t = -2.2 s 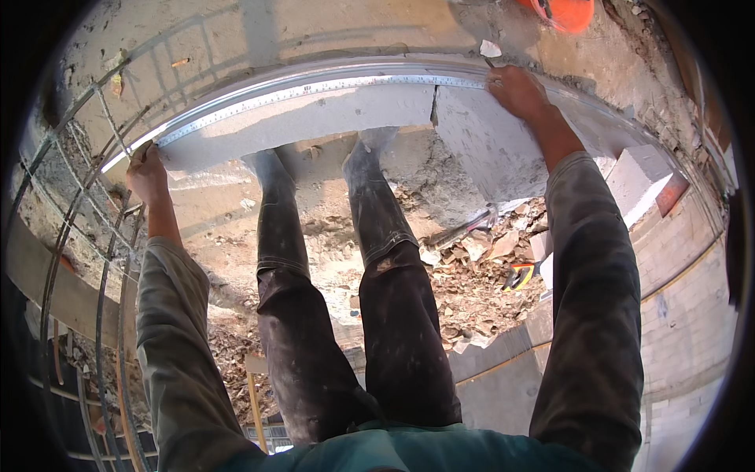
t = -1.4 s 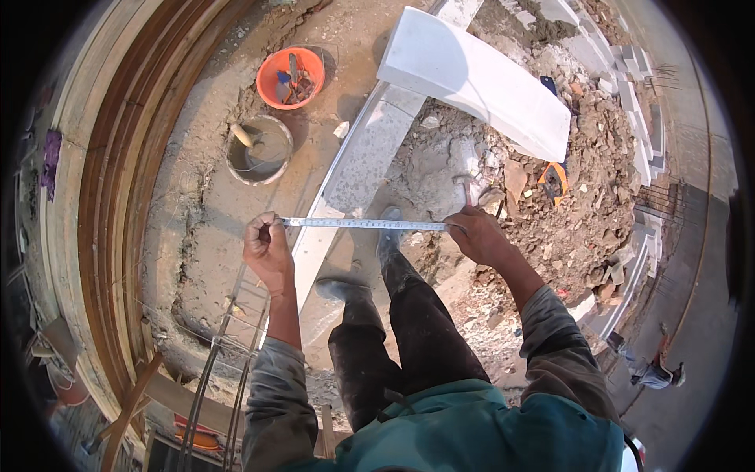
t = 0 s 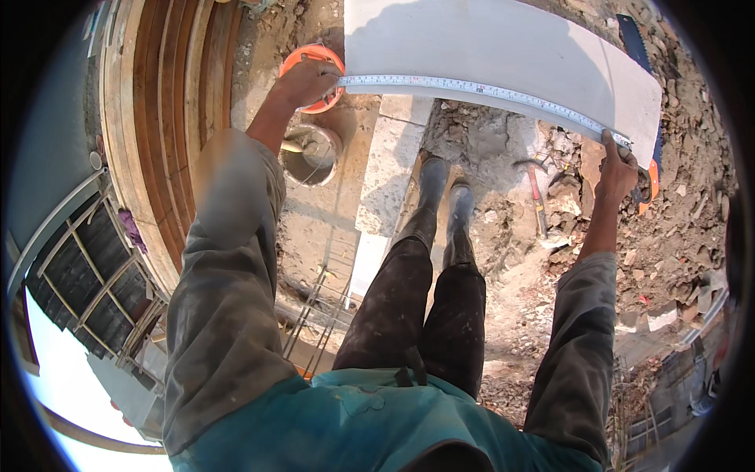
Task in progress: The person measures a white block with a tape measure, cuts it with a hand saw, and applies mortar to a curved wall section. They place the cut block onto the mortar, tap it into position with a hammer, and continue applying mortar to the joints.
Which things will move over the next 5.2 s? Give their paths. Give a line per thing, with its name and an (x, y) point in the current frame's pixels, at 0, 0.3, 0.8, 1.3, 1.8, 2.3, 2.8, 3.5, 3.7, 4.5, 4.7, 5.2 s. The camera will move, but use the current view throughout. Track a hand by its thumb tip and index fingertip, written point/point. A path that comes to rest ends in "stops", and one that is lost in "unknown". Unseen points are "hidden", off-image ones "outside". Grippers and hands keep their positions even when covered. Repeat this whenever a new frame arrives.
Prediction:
tape measure: (484, 90) (481, 90) (482, 97) (504, 103) (511, 105) (487, 14) (487, 15) (499, 13) (504, 30) (506, 60) (508, 17) (495, 14)
left hand: (333, 78)/(337, 81) (340, 79)/(341, 85) (336, 93)/(335, 95) (327, 88)/(330, 90) (331, 91)/(331, 98) (322, 8)/(320, 13) (319, 9)/(326, 15) (311, 8)/(318, 15) (316, 4)/(321, 12) (308, 42)/(309, 51) outside/(331, 4) (330, 3)/(336, 5)
right hand: (608, 131)/(615, 145) (619, 143)/(631, 133) (633, 151)/(634, 138) (627, 157)/(629, 154) (627, 162)/(629, 159) (636, 93)/(639, 89) (630, 88)/(633, 84) (636, 85)/(639, 82) (633, 110)/(635, 108) (632, 131)/(635, 127) (650, 104)/(651, 98) (647, 96)/(649, 92)

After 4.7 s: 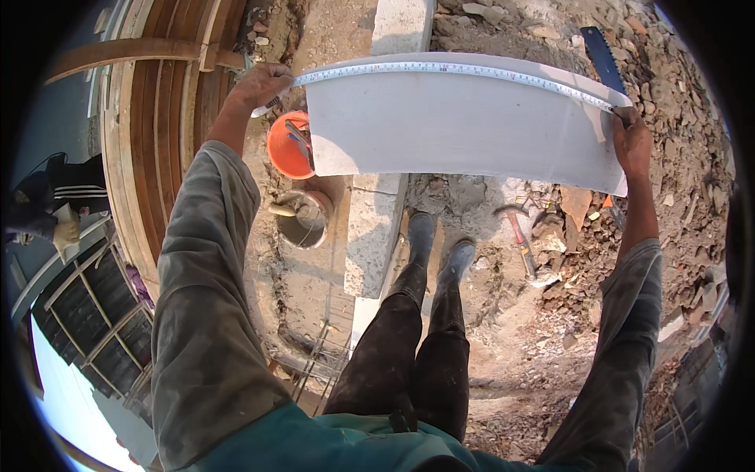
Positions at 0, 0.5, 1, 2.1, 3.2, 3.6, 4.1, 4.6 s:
tape measure: (454, 68) (439, 67) (431, 66) (447, 63) (459, 99) (463, 131) (471, 308) (508, 364)
left hand: (289, 80)/(290, 83) (288, 83)/(296, 83) (284, 85)/(286, 91) (282, 85)/(285, 95) (278, 106)/(279, 117) (281, 125)/(279, 136) (327, 324)/(343, 286) (398, 405)/(390, 356)
right hand: (616, 116)/(617, 108) (612, 109)/(614, 103) (607, 106)/(610, 99) (599, 96)/(601, 91) (603, 135)/(606, 135) (600, 172)/(603, 172) (601, 299)/(603, 297) (629, 305)/(634, 306)

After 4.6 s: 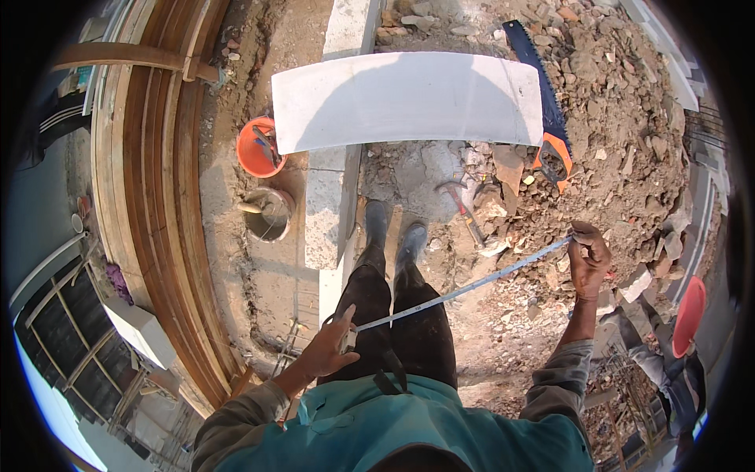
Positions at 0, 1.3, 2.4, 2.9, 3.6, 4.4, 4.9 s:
tape measure: (458, 291) (341, 19) (381, 30) stops
large white block: (407, 99) (407, 99) (405, 82) (405, 93) (406, 89) (401, 86) (409, 86)
hand saw with orange handle: (546, 104) (556, 121) (557, 124) (530, 154) (515, 154) (518, 144) (519, 169)
left hand: (362, 355)/(351, 306) (343, 22)/outside (291, 86)/(258, 93) (465, 82)/(446, 51) (464, 79)/(449, 49) stops
right hand: (574, 241)/(577, 239) (550, 174)/(553, 157) (550, 136)/(557, 129) (516, 239)/(530, 233) (500, 237)/(511, 234) (505, 235)/(527, 213) (506, 246)/(526, 223)

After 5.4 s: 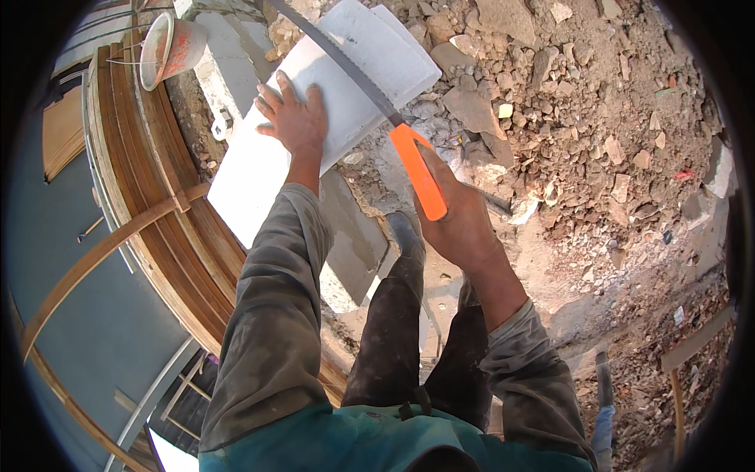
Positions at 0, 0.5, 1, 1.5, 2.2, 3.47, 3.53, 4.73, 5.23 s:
large white block: (307, 120) (301, 121) (307, 114) (312, 108) (307, 105) (292, 130) (280, 125) (305, 106) (281, 126)
hand saw with orange handle: (372, 92) (378, 117) (397, 136) (382, 84) (385, 83) (410, 153) (390, 129) (387, 86) (421, 142)
right hand: (428, 212)/(433, 169) (450, 237)/(457, 191) (459, 245)/(462, 205) (431, 197)/(436, 150) (451, 196)/(451, 157) (456, 204)/(453, 156) (440, 194)/(433, 145) (446, 160)/(442, 120) (451, 178)/(444, 140)

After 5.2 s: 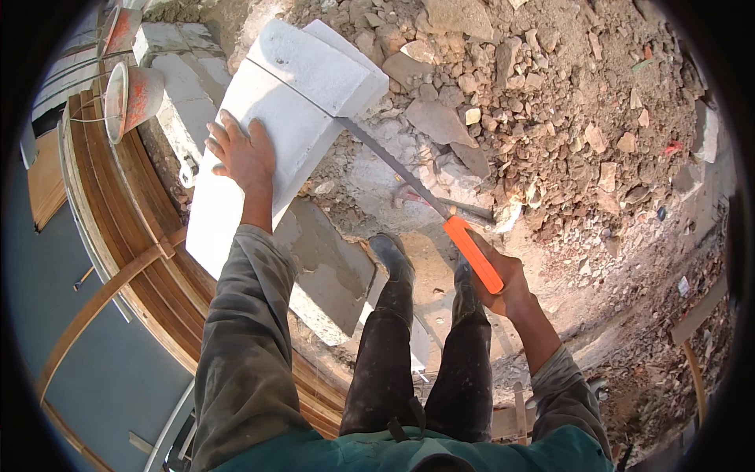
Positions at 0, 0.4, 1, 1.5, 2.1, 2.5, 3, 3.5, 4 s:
large white block: (260, 156) (264, 150) (287, 152) (308, 158) (335, 233) (344, 230) (335, 249) (298, 273) (259, 264)
hand saw with orange handle: (395, 168) (395, 153) (507, 40) (440, 13) stops
left hand: (255, 121)/(221, 112) (264, 117)/(230, 108) (262, 163)/(217, 152) (212, 230)/(220, 227) (286, 313)/(240, 290) (248, 311)/(259, 289) (285, 323)/(252, 319) (224, 339)/(231, 325) (245, 345)/(200, 309)
right hand: (438, 200)/(426, 159) (447, 203)/(438, 166) (570, 147)/(566, 112) (432, 113)/(445, 89) (416, 92)/(435, 92) (408, 93)/(420, 91) (413, 106)/(447, 103) (262, 218)/(289, 196) (244, 241)/(255, 203)

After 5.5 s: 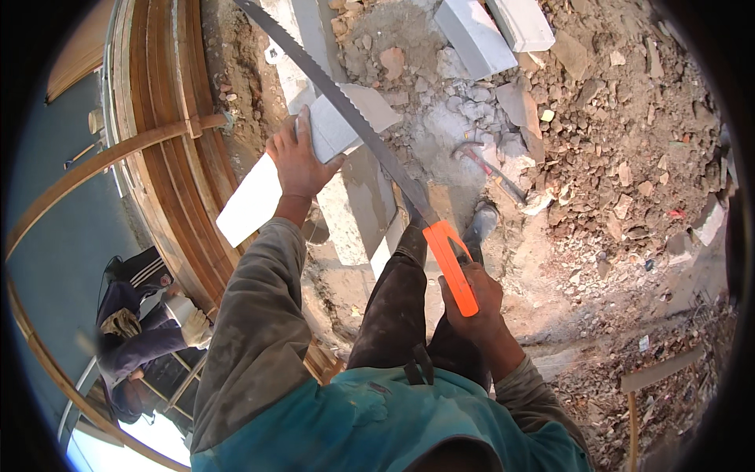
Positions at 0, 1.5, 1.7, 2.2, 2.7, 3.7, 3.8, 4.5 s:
large white block: (301, 163) (299, 158) (300, 164) (284, 179) stops
hand saw with orange handle: (375, 144) (609, 29) (607, 33) (609, 53) (609, 53) (609, 53) (609, 53) hidden
mortar bucket: (315, 227) (315, 227) (315, 227) (315, 227) (320, 216) (362, 355) (368, 352) (439, 297)
wooden-handled trowel: (296, 220) (296, 220) (296, 220) (296, 220) (332, 235) (410, 265) (415, 264) (473, 219)
left hand: (342, 155)/(305, 110) (347, 144)/(314, 108) (358, 141)/(317, 122) (384, 308)/(375, 303) (300, 229)/(308, 223) (363, 354)/(368, 360) (370, 353)/(376, 358) (446, 299)/(453, 301)
right hand: (442, 280)/(456, 276) (629, 120)/(629, 101) (618, 126)/(625, 103) (503, 276)/(502, 252) (503, 274)/(504, 251) (354, 318)/(350, 319) (364, 316)/(361, 318) (450, 278)/(442, 268)

